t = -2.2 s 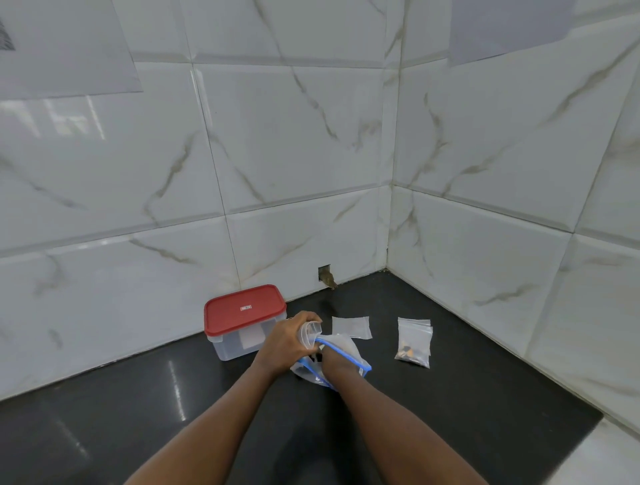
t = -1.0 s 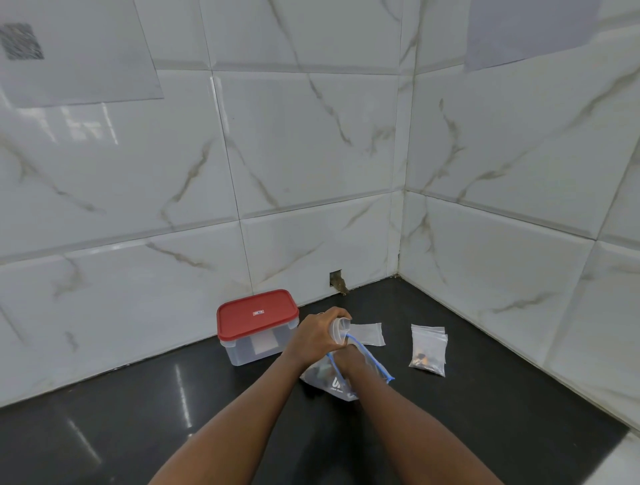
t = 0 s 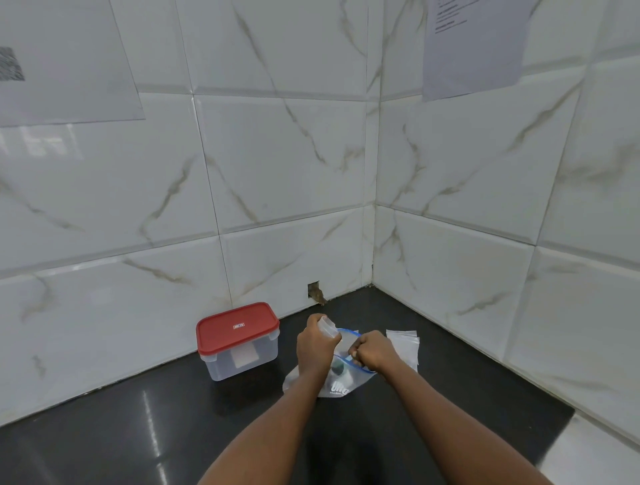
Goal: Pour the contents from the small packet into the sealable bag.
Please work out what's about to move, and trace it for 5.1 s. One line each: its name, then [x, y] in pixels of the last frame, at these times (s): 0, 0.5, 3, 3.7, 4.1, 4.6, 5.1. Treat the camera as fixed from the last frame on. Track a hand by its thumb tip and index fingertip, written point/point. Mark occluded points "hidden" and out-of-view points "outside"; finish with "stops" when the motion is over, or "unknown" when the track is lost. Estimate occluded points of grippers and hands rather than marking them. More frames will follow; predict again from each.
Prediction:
large clear bag with blue zipper: [334, 376] [353, 373] [316, 369] [315, 376] [326, 374] [341, 376] [337, 381]
small clear zip packet: [327, 327] [336, 337] [308, 344] [315, 329] [316, 327] [321, 334] [321, 339]
light blue measuring scoop: [340, 365] [365, 332] hidden hidden [328, 362] [350, 326] [326, 330]
left hand: [337, 333]/[326, 318] [351, 346]/[334, 326] [317, 354]/[312, 329] [325, 340]/[319, 323] [331, 336]/[310, 318] [338, 343]/[317, 323] [336, 343]/[315, 324]
right hand: [361, 355]/[353, 359] [390, 326]/[378, 326] [289, 377]/[284, 367] [314, 353]/[316, 360] [355, 346]/[340, 348] [379, 314]/[369, 317] [338, 359]/[333, 341]

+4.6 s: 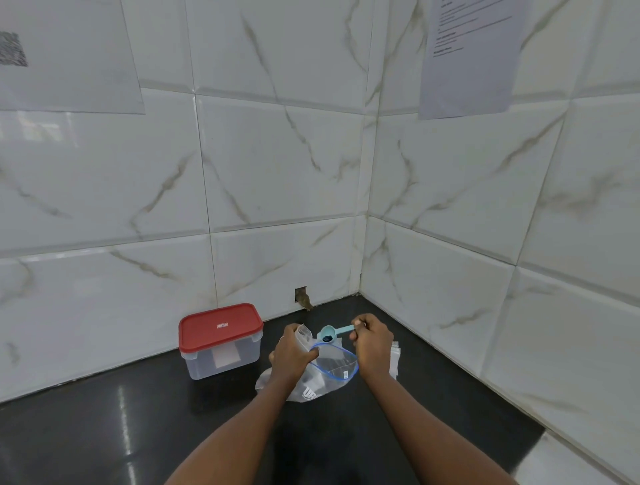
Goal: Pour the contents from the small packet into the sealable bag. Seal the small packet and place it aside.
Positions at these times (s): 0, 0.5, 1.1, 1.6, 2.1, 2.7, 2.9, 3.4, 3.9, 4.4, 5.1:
small clear zip packet: [304, 338] [303, 343] [307, 342] [305, 342] [329, 319] [378, 329] [385, 337] [401, 342] [400, 344] [405, 347] [405, 360]
light blue measuring scoop: [332, 332] [309, 334] [335, 355] [320, 388] stops
left hand: [319, 348]/[301, 327] [318, 348]/[299, 328] [319, 350]/[303, 334] [320, 355]/[306, 330] [355, 307]/[324, 287] [370, 304]/[369, 301] [377, 315]/[376, 314] [396, 323]/[396, 322] [404, 326]/[405, 327] [412, 328]/[410, 329] [393, 338]/[393, 338]
right hand: [361, 322]/[352, 324] [318, 364]/[315, 346] [351, 341]/[347, 346] [336, 353]/[337, 366] [349, 308]/[340, 302] [390, 314]/[389, 312] [404, 324]/[407, 321] [420, 329]/[418, 325] [413, 331]/[413, 327] [417, 332]/[418, 329] [427, 347]/[427, 344]

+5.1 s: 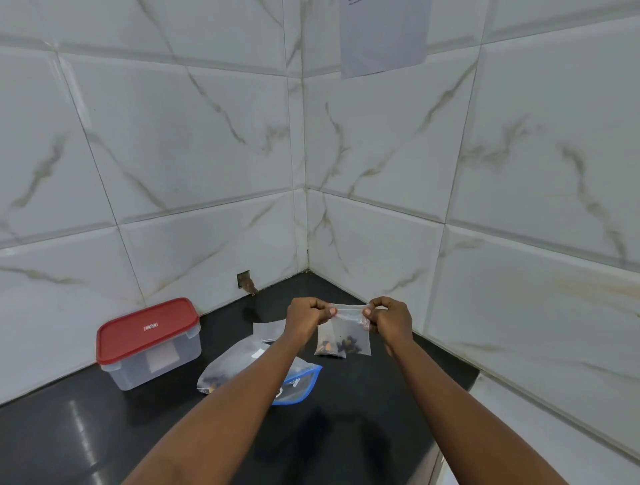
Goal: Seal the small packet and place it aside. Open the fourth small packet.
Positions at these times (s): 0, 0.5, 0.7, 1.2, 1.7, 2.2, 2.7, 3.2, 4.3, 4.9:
small clear zip packet: [350, 331] [342, 342] [337, 350] [332, 353] [340, 344] stops
small clear zip packet: [270, 330] [270, 330] [270, 330] [270, 330] [277, 324] [284, 305] [312, 315] [344, 332] [336, 329] [316, 328]
left hand: [333, 312]/[333, 311] [323, 318]/[323, 321] [322, 324]/[324, 327] [277, 320]/[281, 317] [279, 321]/[275, 325] [288, 299]/[290, 303] [306, 313]/[315, 321] [353, 334]/[342, 352] [347, 352]/[342, 316] [325, 339]/[314, 311]
right hand: [367, 315]/[366, 312] [358, 327]/[354, 328] [354, 335]/[350, 335] [337, 311]/[331, 306] [288, 327]/[292, 327] [290, 304]/[291, 301] [321, 317]/[318, 318] [361, 346]/[346, 343] [342, 337]/[327, 323] [334, 331]/[325, 323]

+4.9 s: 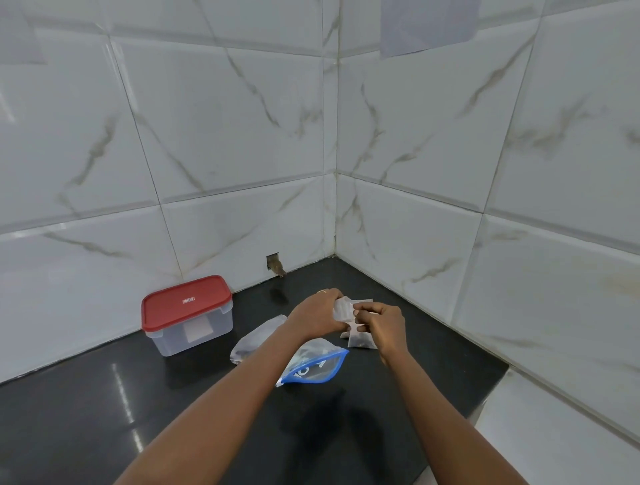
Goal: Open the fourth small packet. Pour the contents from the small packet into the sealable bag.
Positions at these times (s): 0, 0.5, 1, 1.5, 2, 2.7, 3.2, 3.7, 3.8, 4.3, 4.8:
large clear bag with blue zipper: [295, 353] [280, 350] [274, 357] [263, 351] [282, 329] [289, 332] [284, 319] [279, 317] [283, 322] [284, 321] [275, 333]
small clear zip packet: [345, 311] [324, 342] [293, 315] [269, 307] [268, 303] [273, 308] [261, 302] [262, 282] [261, 294] [267, 291] [258, 302]
left hand: [353, 322]/[343, 295] [318, 353]/[321, 324] [300, 323]/[294, 306] [277, 315]/[273, 295] [281, 311]/[271, 290] [292, 322]/[279, 299] [271, 311]/[260, 295] [266, 291]/[260, 271] [271, 305]/[257, 281] [259, 296]/[263, 276] [262, 315]/[259, 290]
right hand: [362, 315]/[353, 307] [354, 348]/[352, 360] [290, 356]/[290, 346] [283, 336]/[279, 330] [286, 337]/[287, 328] [289, 326]/[296, 335] [292, 313]/[289, 322] [277, 308]/[277, 306] [279, 316]/[276, 314] [272, 312]/[272, 314] [265, 326]/[265, 326]

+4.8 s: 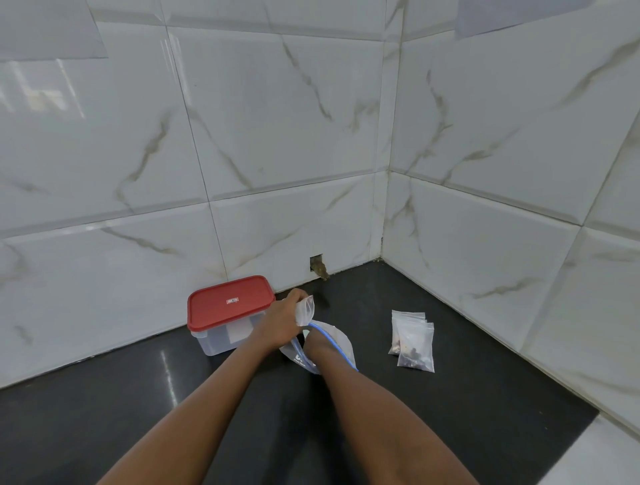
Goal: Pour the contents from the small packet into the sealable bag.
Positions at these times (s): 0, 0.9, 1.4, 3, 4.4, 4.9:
large clear bag with blue zipper: [321, 346] [320, 348] [337, 347] [345, 345] [326, 366] [322, 365]
small clear zip packet: [304, 311] [318, 301] [329, 308] [332, 311] [330, 328] [332, 317]
light blue measuring scoop: hidden hidden [350, 335] [349, 301] hidden hidden
left hand: [308, 325]/[306, 298] [332, 318]/[319, 290] [345, 323]/[327, 301] [351, 319]/[328, 300] [332, 339]/[335, 309] [336, 332]/[338, 303]
right hand: [310, 338]/[310, 336] [325, 333]/[320, 336] [378, 321]/[374, 326] [369, 303]/[364, 293] [318, 347]/[318, 346] [320, 346]/[317, 348]

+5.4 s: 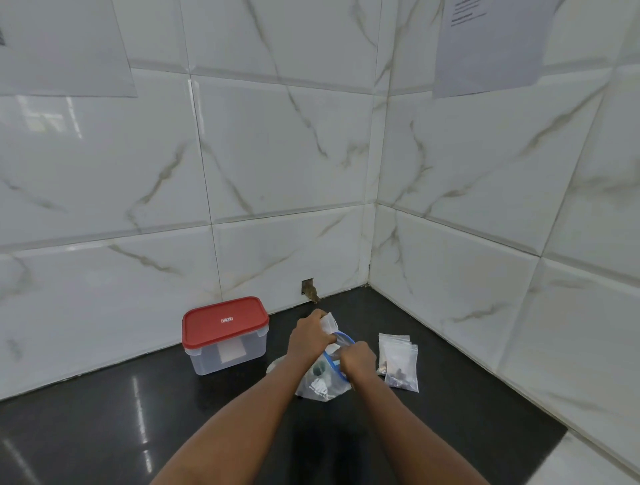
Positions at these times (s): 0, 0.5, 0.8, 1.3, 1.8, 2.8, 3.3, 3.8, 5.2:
large clear bag with blue zipper: [321, 374] [326, 367] [325, 369] [319, 375] [321, 369] [313, 386] [316, 386] [315, 387] [327, 375]
small clear zip packet: [328, 323] [314, 327] [316, 332] [316, 337] [315, 338] [325, 344] [338, 343] [340, 343] [319, 320]
light blue measuring scoop: [322, 368] [348, 334] [331, 318] [320, 327] [349, 345] hidden hidden hidden [365, 338]
left hand: [335, 335]/[326, 316] [333, 341]/[314, 318] [335, 348]/[315, 320] [334, 340]/[310, 322] [327, 341]/[313, 325] [331, 353]/[335, 326] [339, 358]/[347, 331] [343, 356]/[350, 331] [334, 337]/[319, 313]
right hand: [345, 354]/[347, 355] [382, 330]/[378, 330] [365, 312]/[358, 313] [330, 378]/[325, 350] [349, 350]/[352, 353] [316, 371]/[316, 370] [314, 368]/[334, 362] [314, 365]/[318, 373] [401, 334]/[395, 338]

